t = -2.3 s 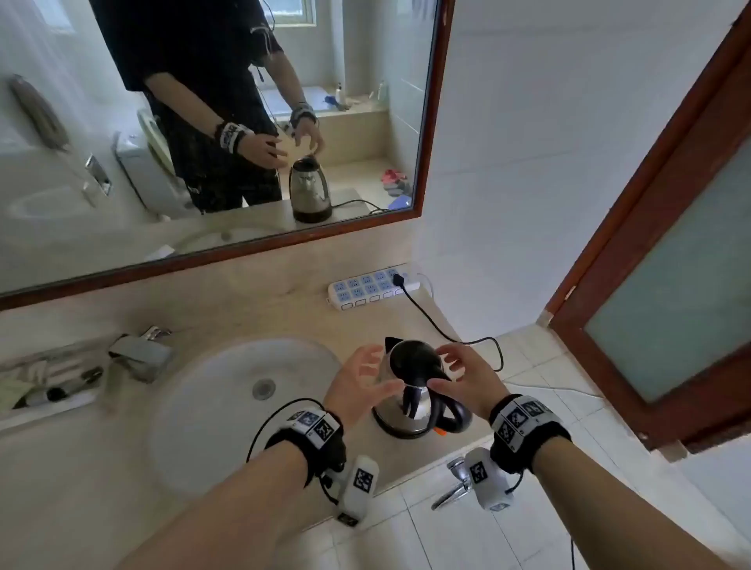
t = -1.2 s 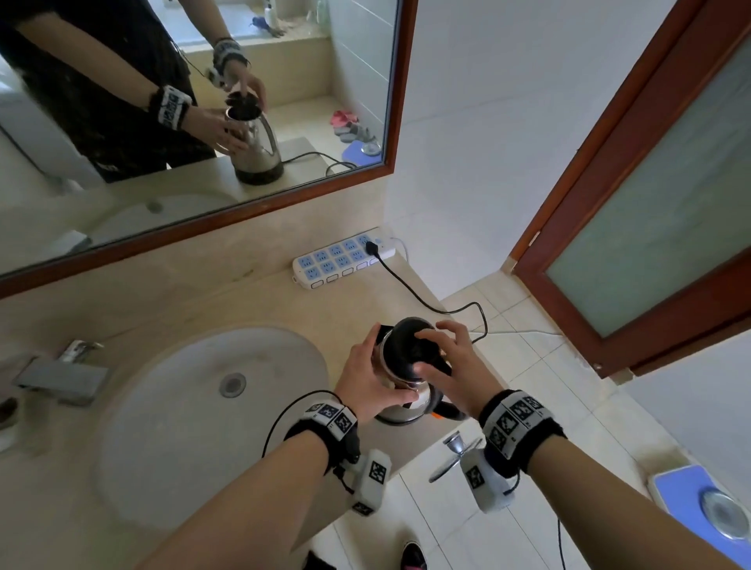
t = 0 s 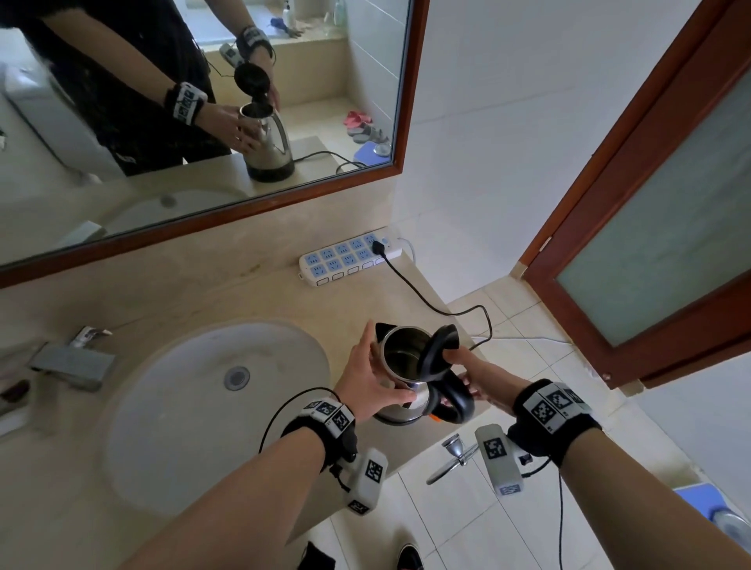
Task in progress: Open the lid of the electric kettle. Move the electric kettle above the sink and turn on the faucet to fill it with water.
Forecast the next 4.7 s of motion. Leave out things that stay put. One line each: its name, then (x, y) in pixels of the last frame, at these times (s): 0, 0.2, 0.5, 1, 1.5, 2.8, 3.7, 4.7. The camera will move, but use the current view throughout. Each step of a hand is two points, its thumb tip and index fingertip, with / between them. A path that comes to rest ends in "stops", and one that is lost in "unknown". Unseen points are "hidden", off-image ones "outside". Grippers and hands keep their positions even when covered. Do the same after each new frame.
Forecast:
steel electric kettle with black lid: (411, 376) (412, 376) (415, 378) (346, 375) (178, 412) (145, 408) stops
left hand: (415, 397)/(373, 323) (415, 406)/(367, 337) (422, 408)/(376, 344) (357, 408)/(321, 361) (181, 440)/(140, 401) (112, 329)/(106, 331) (106, 322)/(109, 323) (101, 322)/(105, 323)
right hand: (441, 350)/(438, 365) (436, 355)/(429, 375) (438, 355)/(421, 373) (373, 350)/(360, 363) (183, 378)/(205, 407) (153, 374)/(173, 390) (145, 373)/(173, 397) (155, 372)/(172, 392)

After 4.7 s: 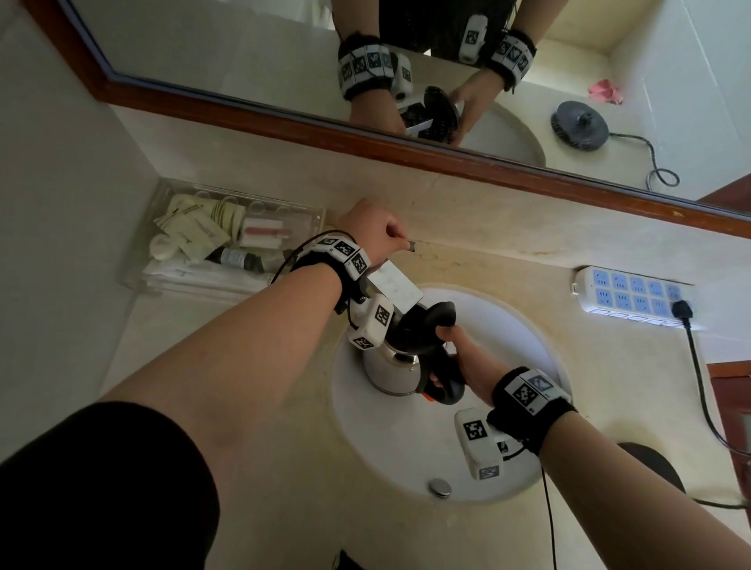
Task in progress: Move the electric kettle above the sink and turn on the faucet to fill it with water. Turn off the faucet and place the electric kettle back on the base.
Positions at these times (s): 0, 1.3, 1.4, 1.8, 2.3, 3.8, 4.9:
steel electric kettle with black lid: (404, 356) (403, 354) (404, 355) (403, 354) (404, 353) (495, 400) (600, 431)
left hand: (408, 240)/(405, 241) (409, 239)/(405, 239) (409, 241)/(405, 241) (409, 241)/(407, 241) (396, 233)/(406, 237) (524, 386)/(522, 361) (609, 379)/(594, 364)
right hand: (436, 329)/(427, 351) (437, 327)/(426, 352) (437, 328)/(427, 355) (437, 327)/(426, 352) (438, 328)/(428, 355) (512, 396)/(506, 356) (626, 466)/(694, 391)

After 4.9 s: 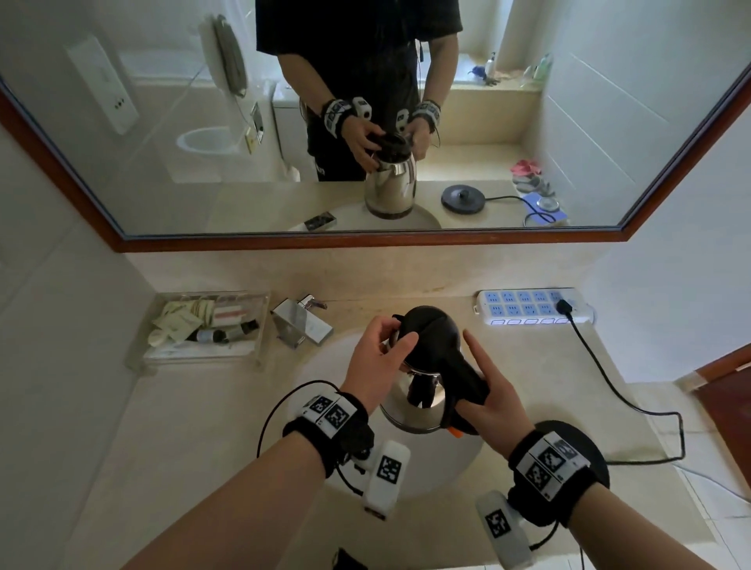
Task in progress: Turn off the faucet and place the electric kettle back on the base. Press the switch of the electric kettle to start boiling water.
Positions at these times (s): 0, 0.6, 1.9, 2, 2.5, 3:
steel electric kettle with black lid: (424, 373) (480, 385) (618, 462) (618, 464) (612, 464) (610, 468)
left hand: (411, 334)/(405, 329) (465, 341)/(453, 324) (603, 425)/(585, 403) (603, 428)/(584, 403) (596, 430)/(575, 405) (600, 433)/(581, 413)
right hand: (461, 400)/(468, 331) (516, 421)/(535, 348) (652, 496)/(666, 437) (652, 500)/(666, 455) (644, 502)/(667, 483) (640, 554)/(654, 529)

